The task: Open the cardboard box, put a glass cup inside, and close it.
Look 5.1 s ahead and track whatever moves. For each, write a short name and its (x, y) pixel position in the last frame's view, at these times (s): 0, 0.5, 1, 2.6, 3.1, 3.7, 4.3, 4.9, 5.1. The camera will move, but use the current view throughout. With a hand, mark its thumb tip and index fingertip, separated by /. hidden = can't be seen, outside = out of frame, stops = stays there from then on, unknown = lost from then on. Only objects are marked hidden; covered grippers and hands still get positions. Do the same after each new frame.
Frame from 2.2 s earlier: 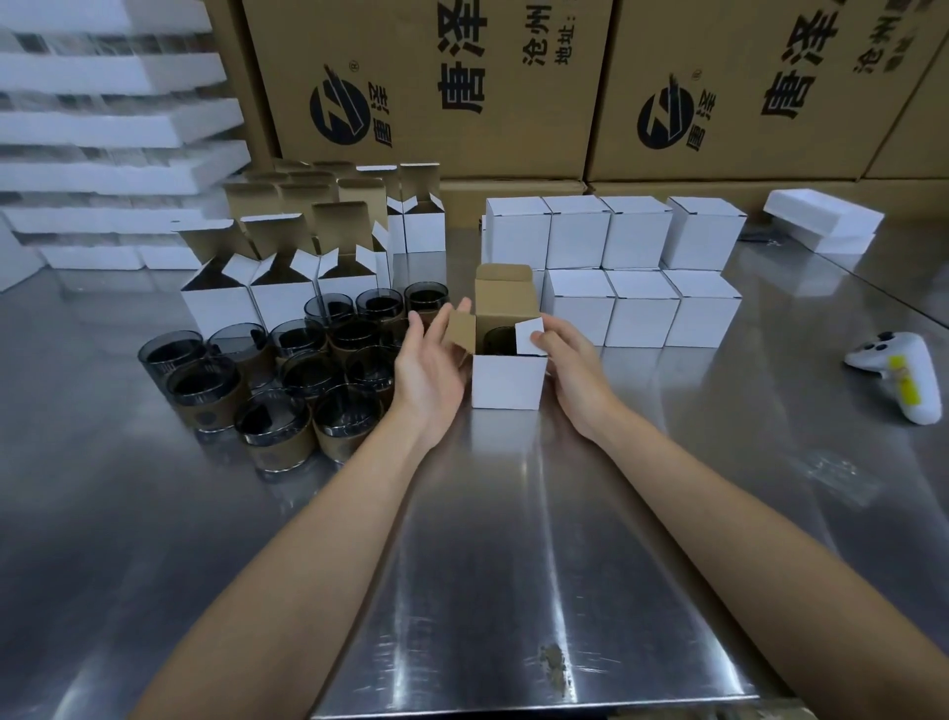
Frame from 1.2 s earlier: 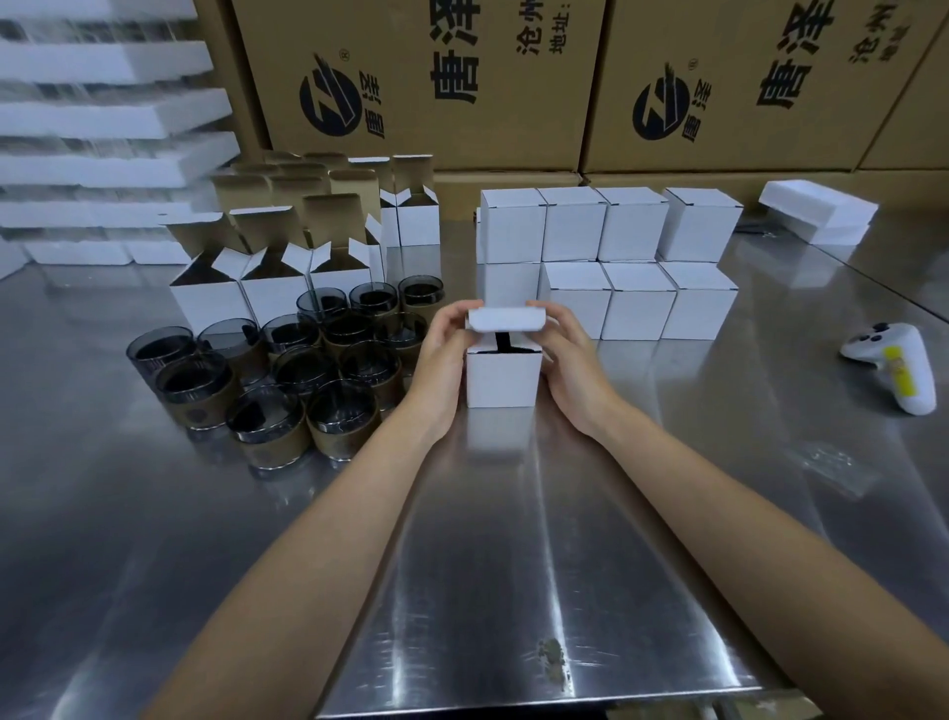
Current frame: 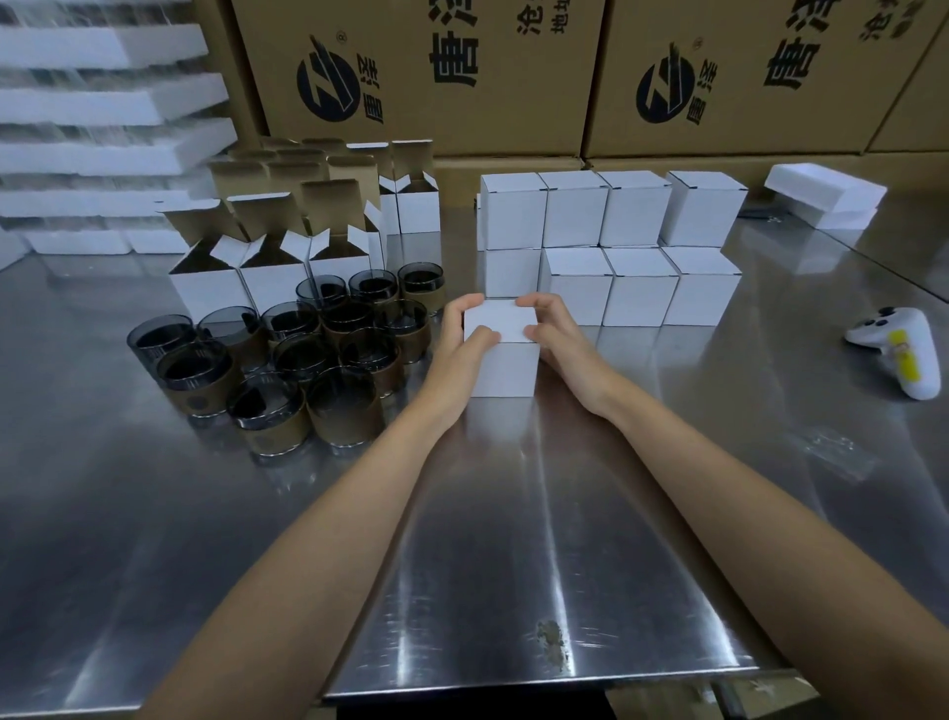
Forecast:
white cardboard box: (503, 350) (499, 326) (506, 297) (520, 277) stops
white cardboard box: (340, 255) (340, 255) (340, 255) (340, 255) (335, 250) (366, 196) (496, 343) (494, 348) (485, 346)
left hand: (492, 332)/(487, 299) (471, 312)/(454, 297) (456, 319)/(467, 308) (445, 324)/(462, 313) unknown
right hand: (524, 331)/(512, 307) (519, 329)/(520, 311) (501, 353)/(490, 343) (388, 247)/(388, 260) (353, 241)/(374, 262) (426, 179)/(413, 186) (541, 318)/(543, 330) (550, 322)/(528, 307) (513, 320)/(492, 340)

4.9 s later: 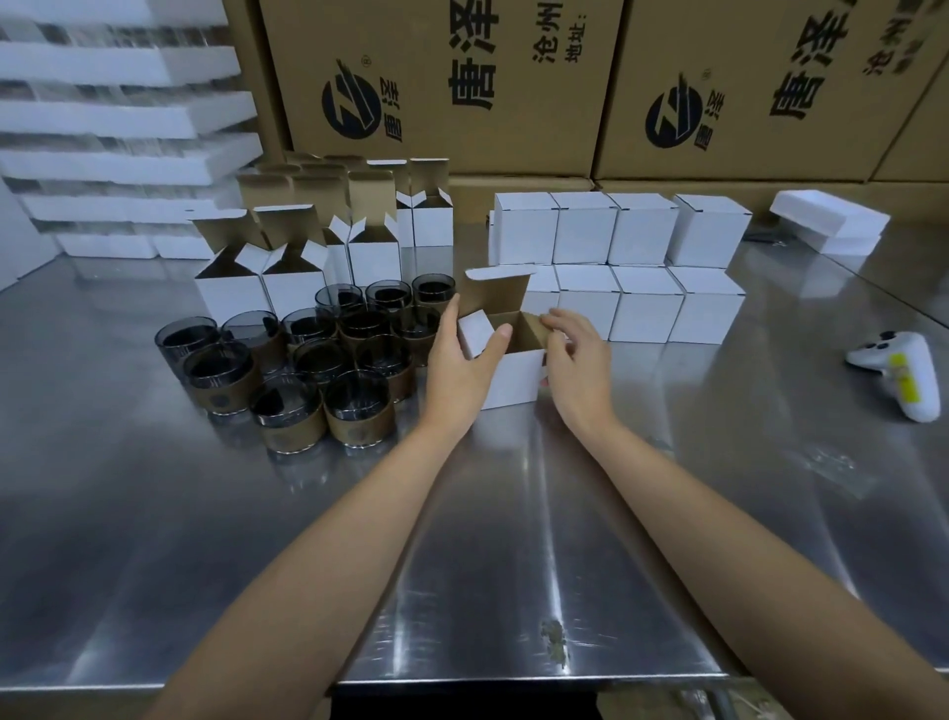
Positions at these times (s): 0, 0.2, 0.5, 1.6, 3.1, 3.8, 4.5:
white cardboard box: (504, 358) (497, 355) (501, 356) (518, 361) (524, 378) (516, 363) (515, 361)
smoked glass cup with brown sleeve: (359, 410) (359, 410) (359, 410) (359, 410) (396, 328) (514, 320) (504, 337)
left hand: (503, 324)/(468, 294) (475, 311)/(441, 289) (438, 324)/(440, 293) (480, 344)/(496, 313) (482, 343)/(484, 356) (467, 320)/(470, 302) (472, 322)/(471, 301)
right hand: (559, 334)/(538, 320) (523, 331)/(503, 349) (522, 344)/(532, 337) (547, 337)/(546, 291) (395, 325)/(417, 335) (505, 330)/(505, 314) (521, 342)/(507, 353)

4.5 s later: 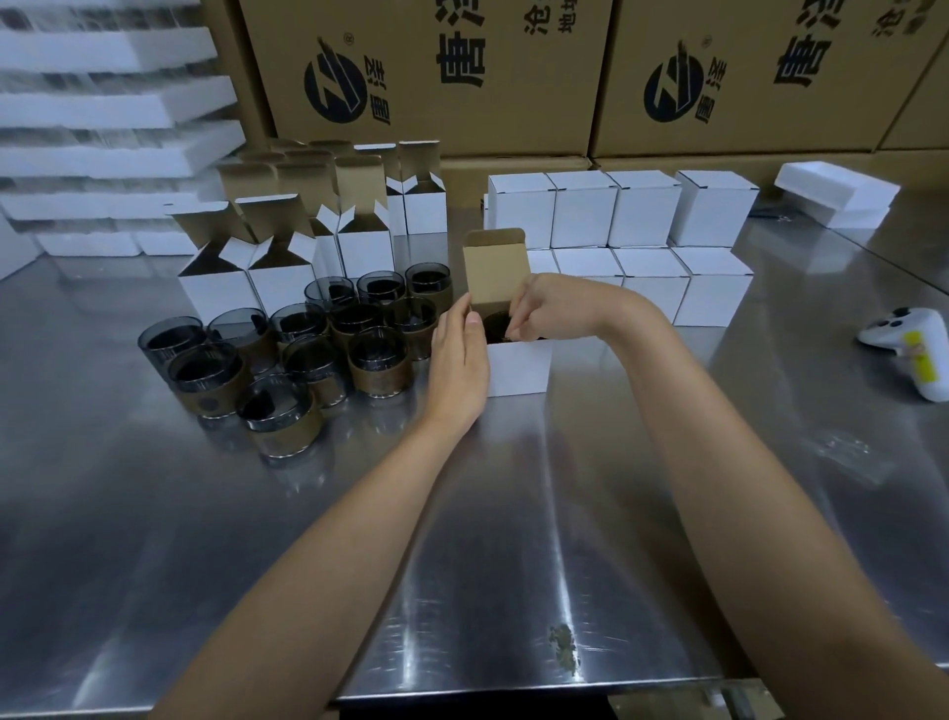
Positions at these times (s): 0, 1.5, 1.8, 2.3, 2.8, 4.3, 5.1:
white cardboard box: (515, 353) (516, 350) (516, 351) (515, 353) (515, 353) (511, 353) (536, 306)
left hand: (468, 313)/(466, 291) (476, 312)/(486, 312) (489, 324)/(489, 305) (481, 324)/(499, 310) (512, 326)/(490, 290) (496, 337)/(485, 293) (520, 344)/(490, 300)
right hand: (520, 332)/(506, 345) (538, 322)/(529, 308) (537, 323)/(527, 308) (545, 321)/(528, 304) (525, 324)/(518, 304) (505, 368)/(515, 324) (503, 328)/(569, 273)

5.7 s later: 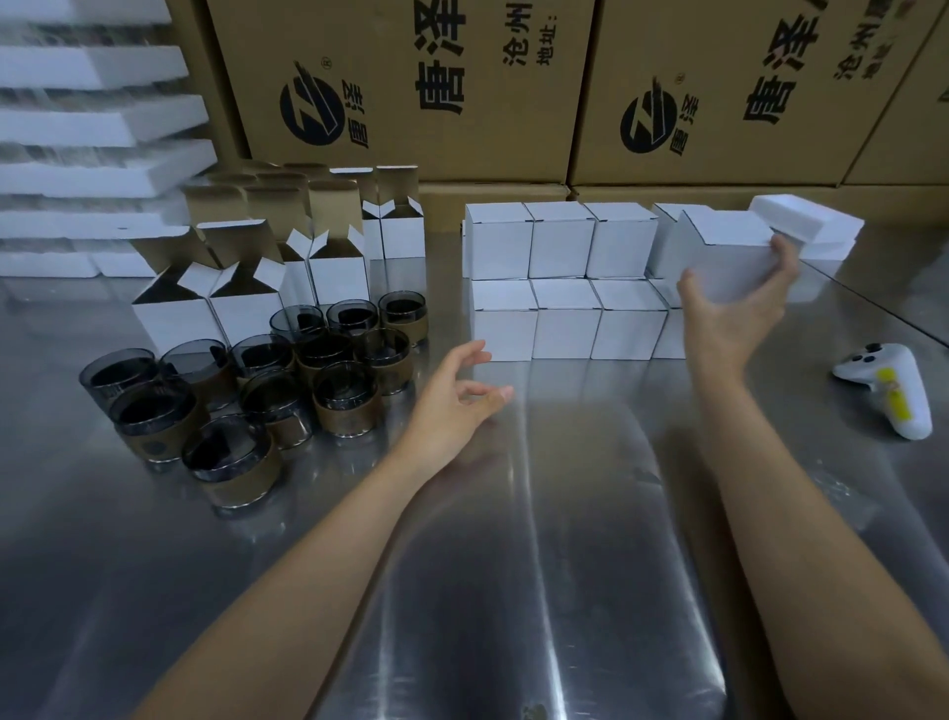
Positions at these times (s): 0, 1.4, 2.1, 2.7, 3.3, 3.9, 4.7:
white cardboard box: (728, 258) (702, 267) stops
white cardboard box: (402, 227) (402, 227) (399, 203) (403, 206) (443, 249) (491, 386) (481, 378)
left hand: (507, 389)/(486, 342) (469, 347)/(488, 374) (411, 228)/(404, 210) (398, 207)/(396, 194) (431, 258)/(442, 238) (490, 388)/(500, 381) (411, 357)/(425, 334)
right hand: (689, 267)/(767, 239) (474, 346)/(456, 362) (442, 333)/(412, 371) (438, 336)/(409, 362) (528, 334)/(493, 343) (492, 350)/(511, 321) (549, 352)/(541, 324)

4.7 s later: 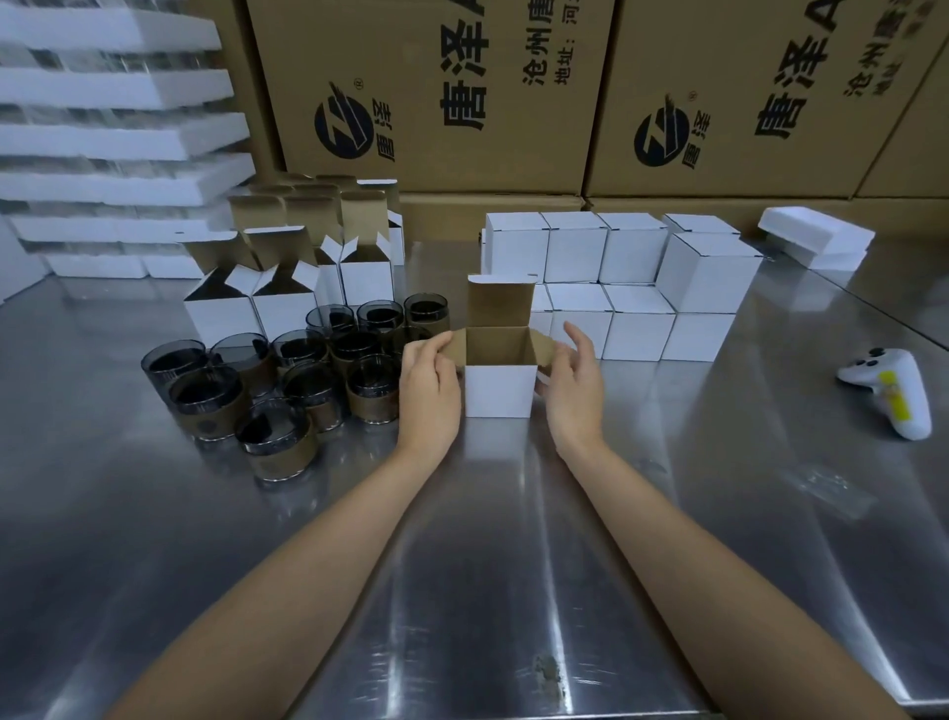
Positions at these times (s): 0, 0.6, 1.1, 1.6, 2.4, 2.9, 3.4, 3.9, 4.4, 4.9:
white cardboard box: (500, 371) (498, 369) (501, 378) (496, 386) (502, 393) (504, 387) (518, 377) (511, 392) stops
smoked glass cup with brown sleeve: (374, 389) (374, 389) (374, 389) (374, 389) (374, 389) (374, 389) (374, 393) (401, 329) (518, 340) (509, 361)
left hand: (435, 351)/(448, 330) (475, 354)/(465, 340) (470, 362)/(473, 352) (464, 390)/(468, 353) (495, 360)/(474, 343) (524, 393)/(479, 335) (461, 418)/(457, 401) (517, 405)/(482, 353) (536, 403)/(489, 333) (531, 404)/(492, 336)
right hand: (563, 349)/(556, 323) (523, 346)/(531, 333) (513, 356)/(529, 313) (511, 379)/(528, 313) (509, 416)/(525, 338) (562, 314)/(543, 298) (362, 399)/(384, 393) (400, 328)/(409, 331) (517, 341)/(512, 326) (503, 378)/(496, 365)

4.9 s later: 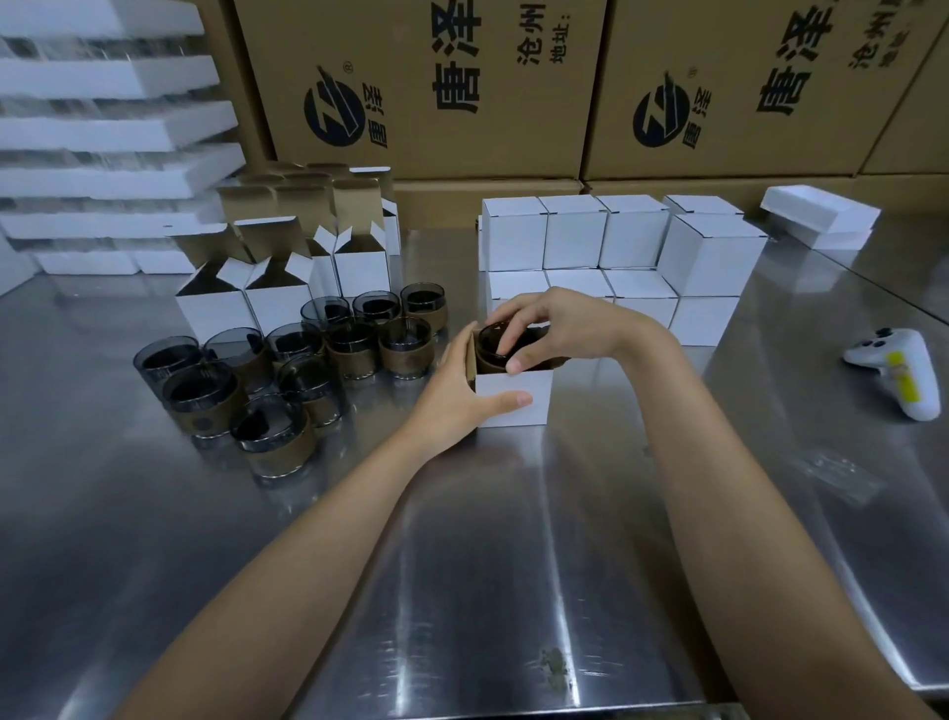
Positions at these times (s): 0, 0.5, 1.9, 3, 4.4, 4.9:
white cardboard box: (513, 384) (514, 380) (508, 382) (503, 380) (497, 374) (494, 349)
left hand: (532, 394)/(491, 325) (529, 393)/(474, 320) (469, 339)/(482, 341) (468, 343)/(484, 328) (488, 356)/(471, 318) (488, 342)/(449, 308)
right hand: (502, 368)/(496, 354) (555, 242)/(548, 242) (523, 343)/(528, 311) (521, 339)/(524, 333) (513, 354)/(505, 343) (505, 353)/(516, 312)

